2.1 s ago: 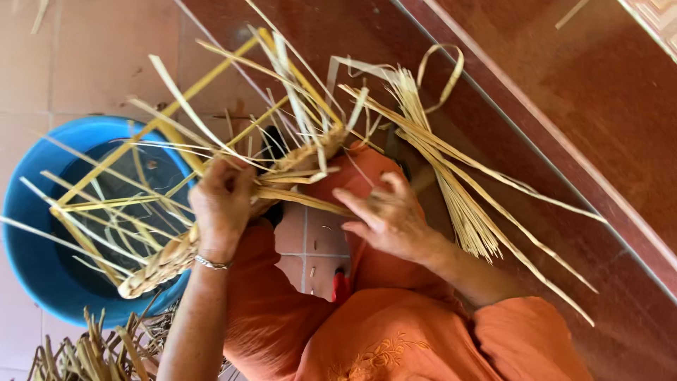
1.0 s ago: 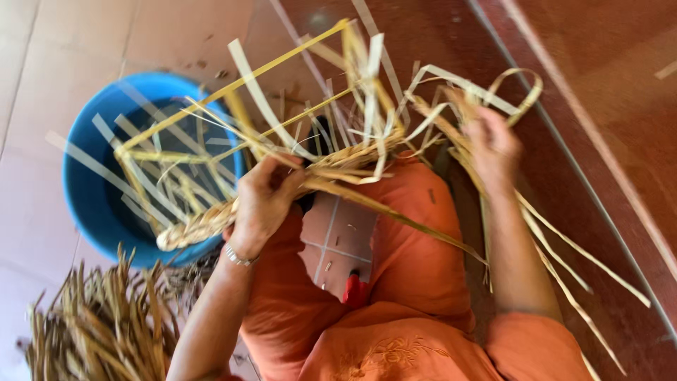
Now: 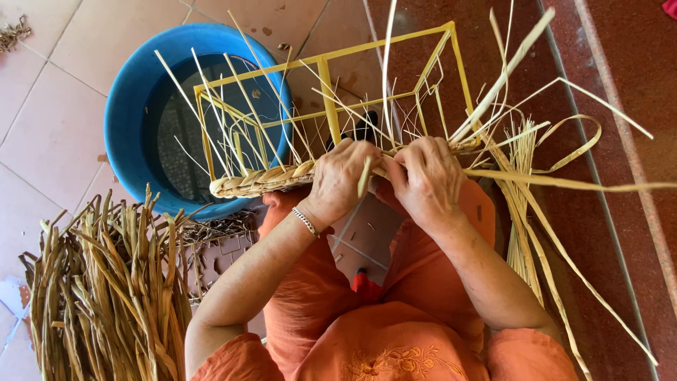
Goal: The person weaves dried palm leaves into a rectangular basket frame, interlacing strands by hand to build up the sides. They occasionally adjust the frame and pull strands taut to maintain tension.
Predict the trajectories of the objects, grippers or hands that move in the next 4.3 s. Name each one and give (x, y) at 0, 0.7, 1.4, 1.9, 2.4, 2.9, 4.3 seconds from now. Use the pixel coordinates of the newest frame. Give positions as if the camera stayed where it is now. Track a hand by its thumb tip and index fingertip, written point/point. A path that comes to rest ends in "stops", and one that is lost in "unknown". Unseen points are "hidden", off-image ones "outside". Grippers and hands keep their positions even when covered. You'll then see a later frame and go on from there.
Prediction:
long dried palm strand: (518, 178) (464, 181) (513, 196) hidden hidden hidden hidden
left hand: (376, 160)/(372, 157) (366, 137)/(374, 126) (392, 182)/(403, 154) (388, 156)/(392, 141) (391, 149)/(385, 143) (389, 137)/(396, 96) (414, 176)/(418, 147)
right hand: (387, 156)/(402, 157) (446, 185)/(455, 179) (409, 166)/(417, 155) (427, 158)/(438, 153) (405, 161)/(423, 165) (399, 191)/(422, 164) (441, 156)/(446, 154)

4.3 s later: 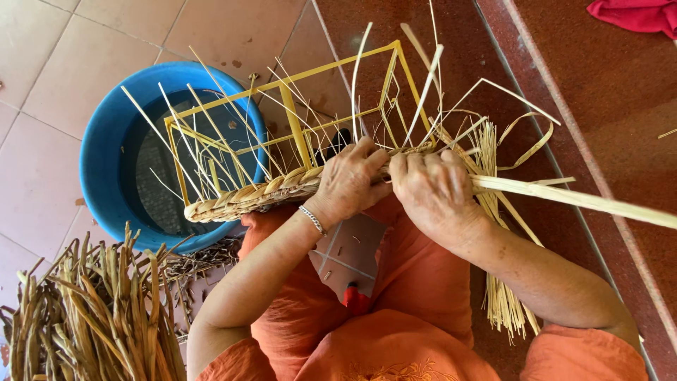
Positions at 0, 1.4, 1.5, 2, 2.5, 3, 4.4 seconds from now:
left hand: (386, 186)/(386, 159) (374, 141)/(368, 135) (376, 142)/(369, 136) (373, 144)/(366, 118) (375, 164)/(391, 134) (399, 172)/(390, 154) (394, 135)/(376, 118)
right hand: (408, 165)/(412, 162) (387, 164)/(391, 172) (388, 160)/(400, 167) (415, 161)/(414, 165) (413, 157)/(427, 153) (430, 154)/(447, 163) (414, 157)/(416, 146)

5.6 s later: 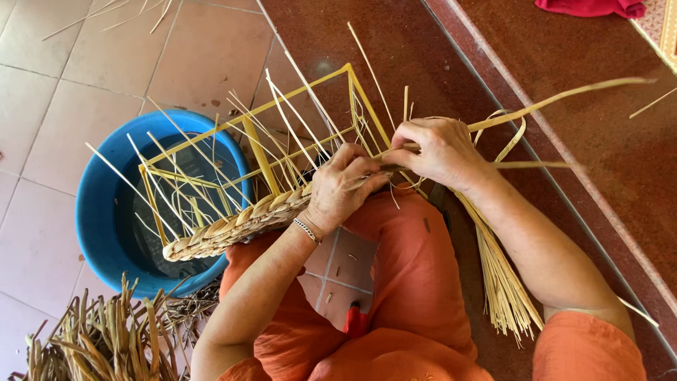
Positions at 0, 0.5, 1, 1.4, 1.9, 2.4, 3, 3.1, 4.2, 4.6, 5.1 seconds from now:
yellow wire basket frame with woven base: (267, 169) (263, 169) (268, 166) (264, 168) (266, 169) (263, 173) (271, 172) (267, 173) (260, 191) (237, 174) (256, 191)
left hand: (382, 177)/(372, 164) (367, 145)/(360, 143) (377, 146)/(357, 128) (375, 152)/(382, 129) (374, 157)/(366, 120) (399, 159)/(377, 158) (370, 179)/(369, 153) (368, 179)/(369, 155) (388, 163)/(376, 172) (258, 139)/(248, 168) (172, 275)/(182, 290)
right hand: (386, 156)/(400, 147) (388, 164)/(399, 165) (387, 173)/(400, 159) (411, 172)/(417, 159) (394, 160)/(391, 159) (378, 135)/(370, 125) (405, 125)/(396, 132) (411, 126)/(403, 134) (414, 132)/(408, 133) (382, 137)/(386, 134) (380, 164)/(349, 175)

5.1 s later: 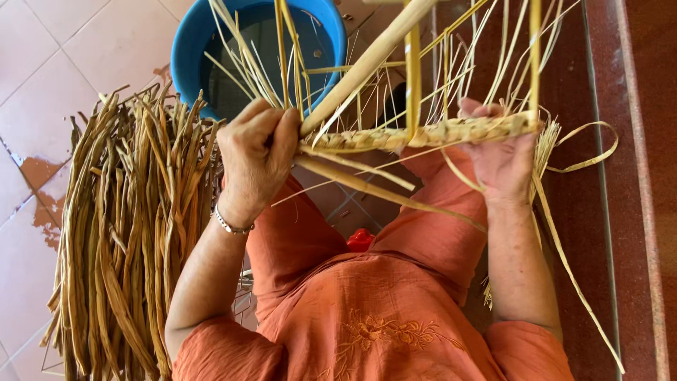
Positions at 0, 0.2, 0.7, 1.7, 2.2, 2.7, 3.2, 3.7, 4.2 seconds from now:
yellow wire basket frame with woven base: (407, 74) (374, 105) (383, 152) (387, 146) (386, 146) (384, 142) (387, 144) stops
left hand: (293, 109)/(290, 129) (278, 157)/(275, 170) (303, 203)/(299, 212) (335, 211)/(327, 187) (330, 213)/(326, 191) (313, 195)/(323, 196) (328, 202)/(323, 182) (322, 202)/(321, 197) (339, 197)/(333, 187)
right hand: (537, 126)/(486, 118) (498, 151)/(454, 147) (500, 176)/(464, 186) (354, 207)/(353, 188) (357, 200)/(357, 193) (390, 175)/(398, 176) (357, 191)/(349, 179) (350, 216)/(341, 208) (340, 211)/(340, 196)

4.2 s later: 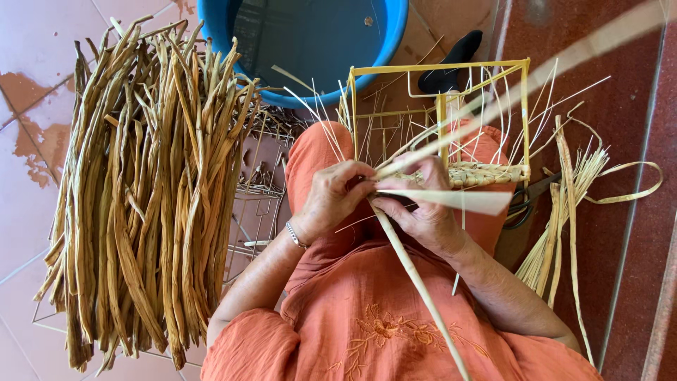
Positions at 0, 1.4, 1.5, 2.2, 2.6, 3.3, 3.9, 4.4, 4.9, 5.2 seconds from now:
yellow wire basket frame with woven base: (439, 132) (411, 132) (413, 125) (405, 123) (400, 126) (391, 131) (431, 115) (441, 118) (447, 112) (448, 110)
long dried palm strand: hidden hidden hidden hidden hidden (554, 279) (539, 249) (517, 202) (500, 190) (502, 193)
left hand: (371, 184)/(366, 173) (357, 177)/(366, 157) (358, 175)/(365, 155) (347, 177)/(350, 156) (342, 179)/(346, 158) (328, 184)/(331, 160) (361, 173)/(365, 157) (370, 192)/(373, 184) (384, 179)/(382, 170) (389, 165)/(386, 119)
right hand: (374, 201)/(378, 186) (418, 266)/(409, 234) (458, 297)/(457, 265) (504, 328)/(512, 309) (516, 309)/(524, 297) (552, 162)/(565, 155) (642, 188)/(643, 180) (416, 187)/(430, 187) (394, 181)/(405, 180) (394, 204)/(406, 180)

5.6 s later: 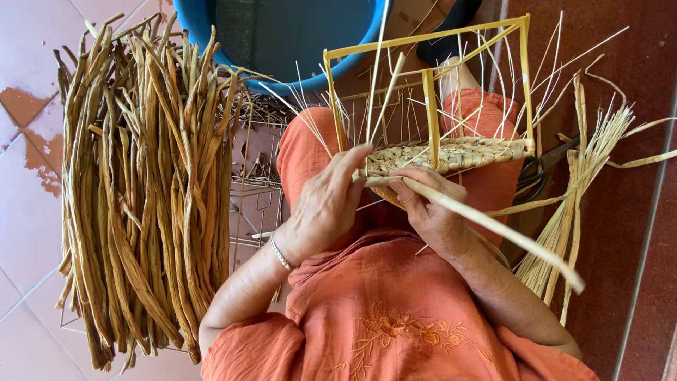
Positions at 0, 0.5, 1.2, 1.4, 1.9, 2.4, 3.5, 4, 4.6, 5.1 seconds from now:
long dried palm strand: (497, 213) (511, 215) (493, 233) (531, 252) (508, 220) (499, 220) (496, 221) (501, 232) (491, 245) (500, 215)
left hand: (362, 181)/(366, 153) (373, 183)/(376, 171) (375, 193)/(380, 180) (376, 198)/(379, 189) (373, 183)/(372, 162) (377, 194)/(384, 170) (380, 176)/(371, 174) (387, 166)/(373, 116) (382, 161)/(377, 134) (382, 167)/(389, 140)
right hand: (394, 185)/(398, 174) (406, 193)/(416, 178) (403, 159)/(411, 159) (406, 166)/(415, 168) (401, 174)/(398, 161) (376, 191)/(376, 181) (397, 168)/(411, 176) (411, 206)/(418, 205) (410, 220)/(414, 205) (432, 196)/(438, 185)

